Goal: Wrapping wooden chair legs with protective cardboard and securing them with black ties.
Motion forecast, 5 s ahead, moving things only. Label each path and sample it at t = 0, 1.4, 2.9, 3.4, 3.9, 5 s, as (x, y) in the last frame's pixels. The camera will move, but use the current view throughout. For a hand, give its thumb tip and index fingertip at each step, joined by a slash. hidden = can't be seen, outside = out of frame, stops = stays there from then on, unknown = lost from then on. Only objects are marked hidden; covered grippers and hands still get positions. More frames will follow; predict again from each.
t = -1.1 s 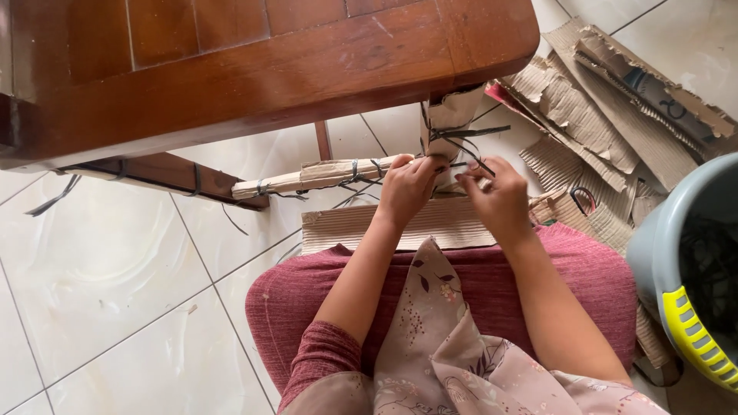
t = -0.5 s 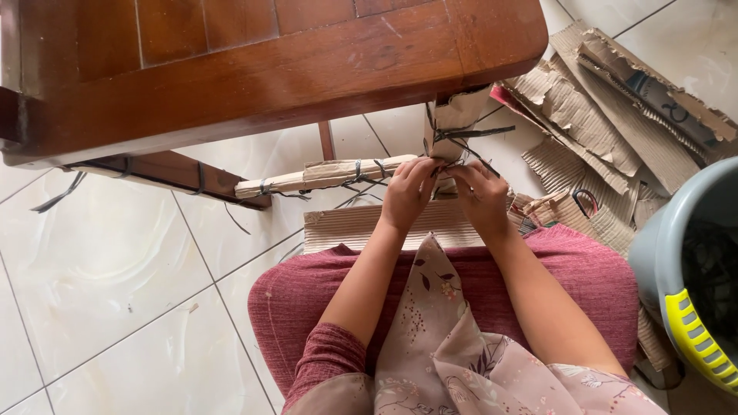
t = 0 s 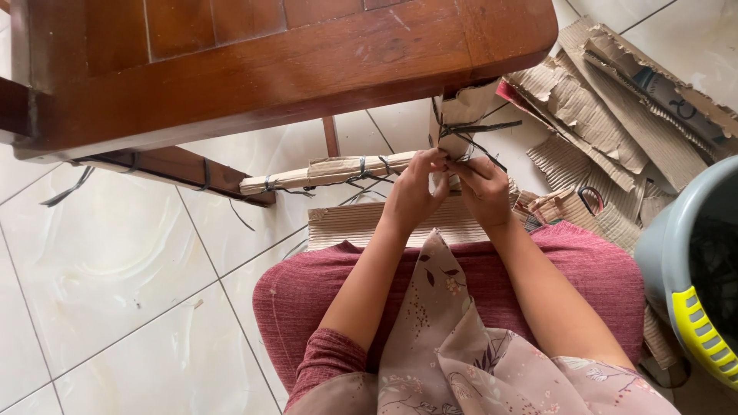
long corrugated cardboard strip: (408, 224) (408, 224) (403, 223) (396, 253) (400, 276) (384, 223)
thin black tie: hidden hidden hidden hidden (453, 242) (443, 203)
left hand: (447, 172)/(445, 153) (440, 167)/(425, 159) (442, 255)/(439, 225) (437, 260)/(429, 256) (451, 276)/(438, 272) (447, 216)/(450, 213)
right hand: (461, 161)/(448, 165) (446, 169)/(446, 166) (454, 247)/(448, 221) (451, 260)/(441, 252) (460, 238)/(459, 235) (441, 203)/(441, 205)

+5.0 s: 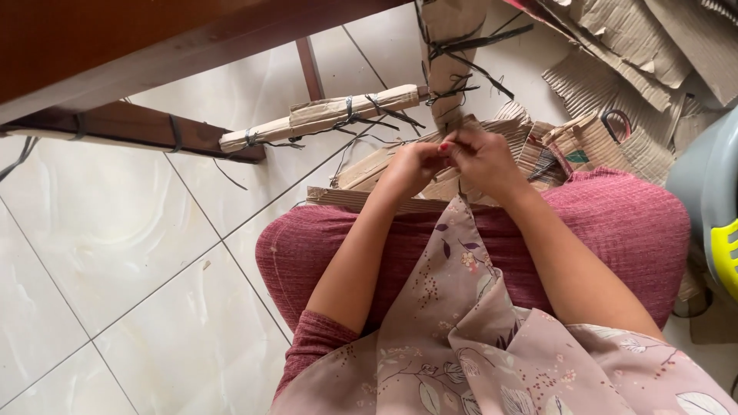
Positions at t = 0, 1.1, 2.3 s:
thin black tie: (444, 150) (483, 80) (433, 134)
left hand: (450, 164)/(453, 160) (423, 175)/(418, 168) (396, 140)/(383, 142)
right hand: (442, 150)/(442, 153) (554, 74)/(552, 75) (464, 96)/(454, 93)

